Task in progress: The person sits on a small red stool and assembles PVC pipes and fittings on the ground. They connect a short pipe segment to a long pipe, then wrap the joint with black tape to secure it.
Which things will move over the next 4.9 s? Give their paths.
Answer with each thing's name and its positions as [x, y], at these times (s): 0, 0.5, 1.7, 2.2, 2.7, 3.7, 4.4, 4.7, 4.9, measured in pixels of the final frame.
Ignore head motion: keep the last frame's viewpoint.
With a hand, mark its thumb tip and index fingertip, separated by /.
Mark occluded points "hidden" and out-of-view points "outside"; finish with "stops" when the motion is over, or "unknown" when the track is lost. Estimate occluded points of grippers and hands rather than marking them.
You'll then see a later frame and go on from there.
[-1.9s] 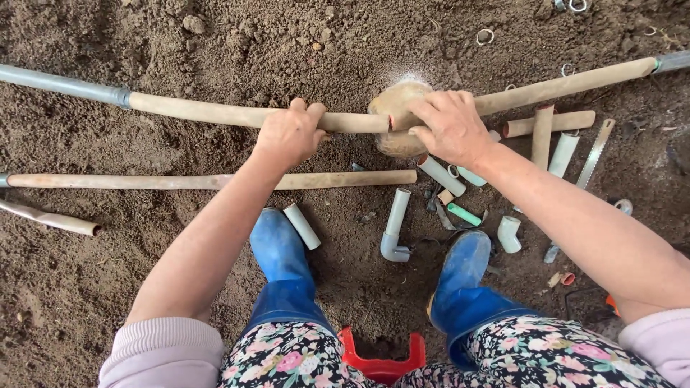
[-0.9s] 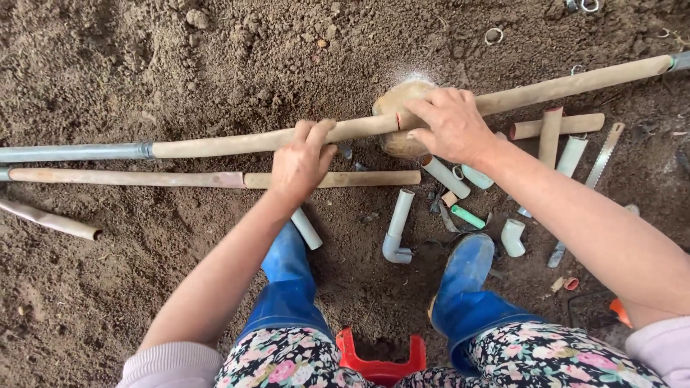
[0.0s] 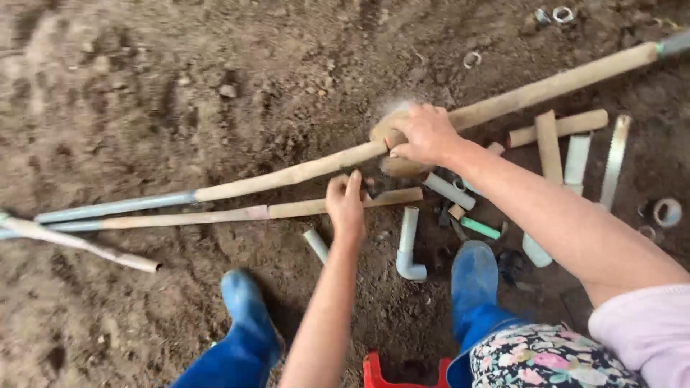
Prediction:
long beige jointed pipe with grey ends: [386, 144] [388, 144] [377, 148] [375, 159] [376, 159] [373, 149] [379, 153] stops
black tape strip: [363, 189] [366, 168] [377, 178] [378, 177] [382, 176] [379, 161] [378, 155] [380, 148] [379, 148]
left hand: [358, 181]/[357, 188] [362, 159]/[364, 163] [369, 166]/[363, 175] [385, 151]/[380, 154] [388, 157]/[380, 149] [384, 168]/[386, 173] [370, 152]/[374, 167] [369, 138]/[373, 150] [366, 132]/[371, 142]
right hand: [392, 154]/[390, 130] [395, 151]/[391, 131] [377, 153]/[379, 155] [378, 162]/[378, 164] [379, 165]/[373, 153] [378, 151]/[366, 146] [387, 156]/[380, 149] [386, 160]/[390, 153] [386, 160]/[389, 153]

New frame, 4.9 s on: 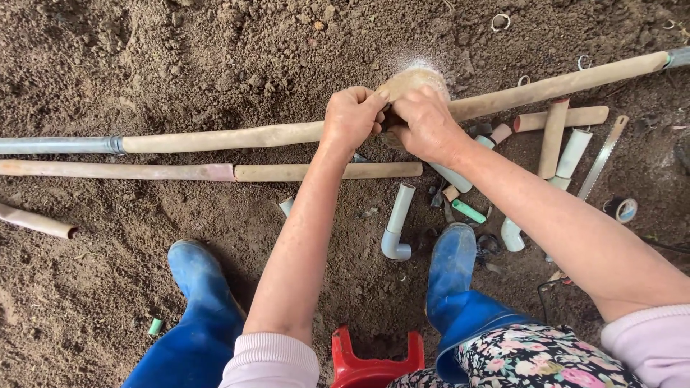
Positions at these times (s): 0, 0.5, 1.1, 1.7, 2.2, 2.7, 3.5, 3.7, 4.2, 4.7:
left hand: [382, 95]/[384, 108] [387, 84]/[378, 98] [383, 91]/[374, 101] [371, 148]/[372, 148] [396, 131]/[400, 139] [402, 150]/[401, 157] [390, 106]/[388, 131] [388, 101]/[391, 127] [370, 90]/[369, 103] [382, 104]/[384, 101]
right hand: [391, 131]/[396, 123] [395, 131]/[395, 120] [395, 135]/[384, 106] [388, 130]/[382, 117] [389, 126]/[389, 119] [393, 125]/[382, 119] [404, 123]/[391, 121] [400, 133]/[397, 123] [388, 121]/[386, 117] [387, 115]/[384, 110]

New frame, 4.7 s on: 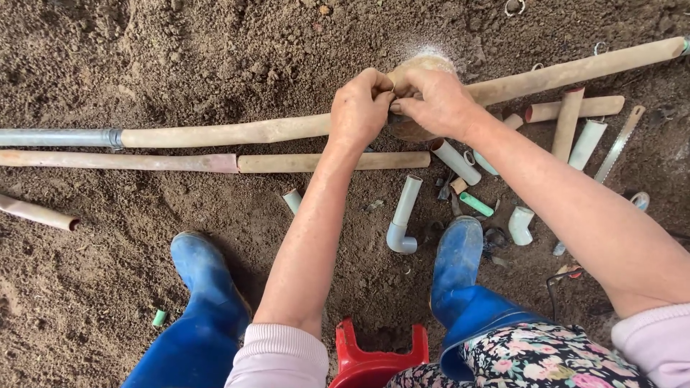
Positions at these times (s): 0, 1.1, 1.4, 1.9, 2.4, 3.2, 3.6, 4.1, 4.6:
twisted black tape strip: [492, 119] [492, 119] [492, 119] [500, 120] [507, 121] [495, 128] [457, 152] [437, 143] [462, 145]
left hand: [390, 92]/[391, 89] [372, 124]/[377, 115] [376, 125]/[376, 112] [375, 108]/[372, 93] [410, 150]/[411, 145] [449, 174]/[444, 146] [448, 172]/[426, 134] [430, 160]/[433, 144] [438, 180]/[450, 173]
right hand: [395, 104]/[391, 98] [405, 125]/[394, 113] [401, 123]/[402, 116] [471, 97]/[466, 72] [510, 120]/[510, 119] [500, 121]/[504, 128] [455, 139]/[465, 145] [449, 151]/[446, 137] [485, 97]/[487, 105]

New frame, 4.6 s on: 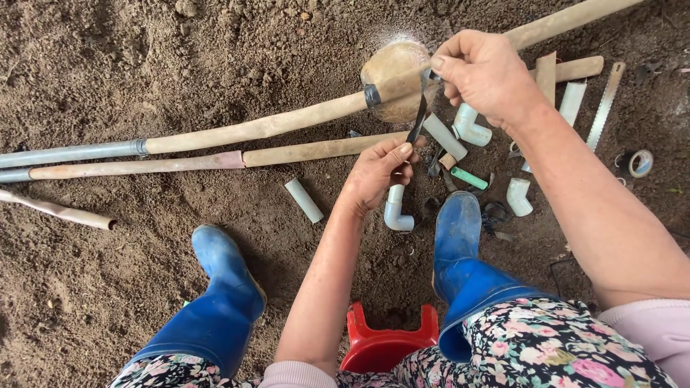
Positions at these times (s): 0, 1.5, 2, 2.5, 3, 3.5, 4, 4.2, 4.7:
twisted black tape strip: [420, 110] [408, 129] [403, 122] [398, 106] [401, 115] [396, 113] [391, 116] [389, 114] [385, 115]
left hand: [409, 148]/[421, 142] [399, 133]/[400, 130] [382, 122]/[381, 116] [356, 115]/[358, 118] [401, 117]/[402, 124] [398, 122]/[400, 127] [400, 124]/[402, 130] stops
right hand: [432, 64]/[434, 70] [431, 122]/[410, 120] [429, 118]/[423, 116] [430, 111]/[422, 110] [422, 118]/[413, 114] [418, 122]/[410, 120] [414, 126]/[404, 122] stops

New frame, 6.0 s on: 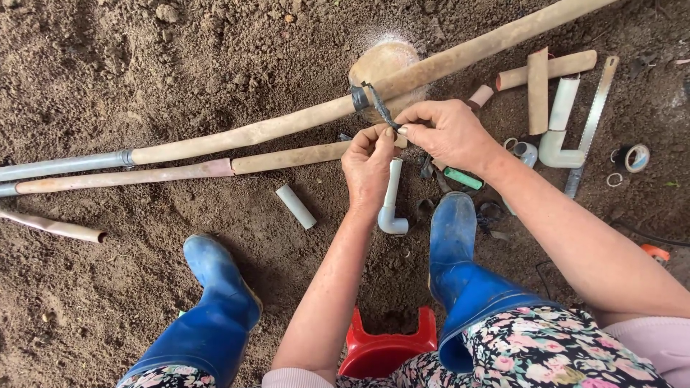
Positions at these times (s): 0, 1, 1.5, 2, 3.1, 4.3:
twisted black tape strip: [382, 109] [378, 119] [388, 128] [382, 118] [389, 126] [399, 118]
left hand: [390, 130]/[391, 128] [381, 128]/[383, 130] [382, 121]/[382, 132] [372, 115]/[378, 122] [376, 117]/[381, 115] [394, 127]/[393, 125]

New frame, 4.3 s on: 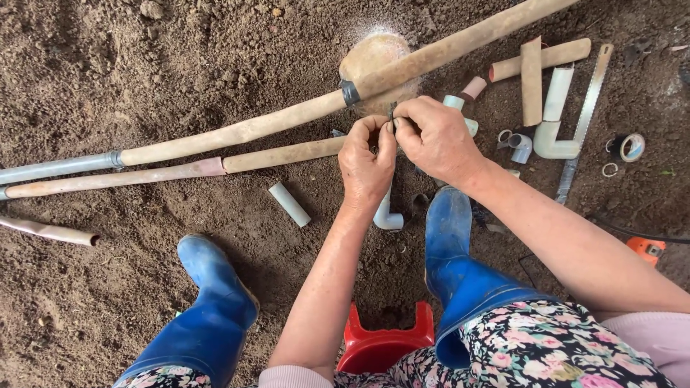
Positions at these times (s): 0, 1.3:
twisted black tape strip: [391, 114] [392, 129]

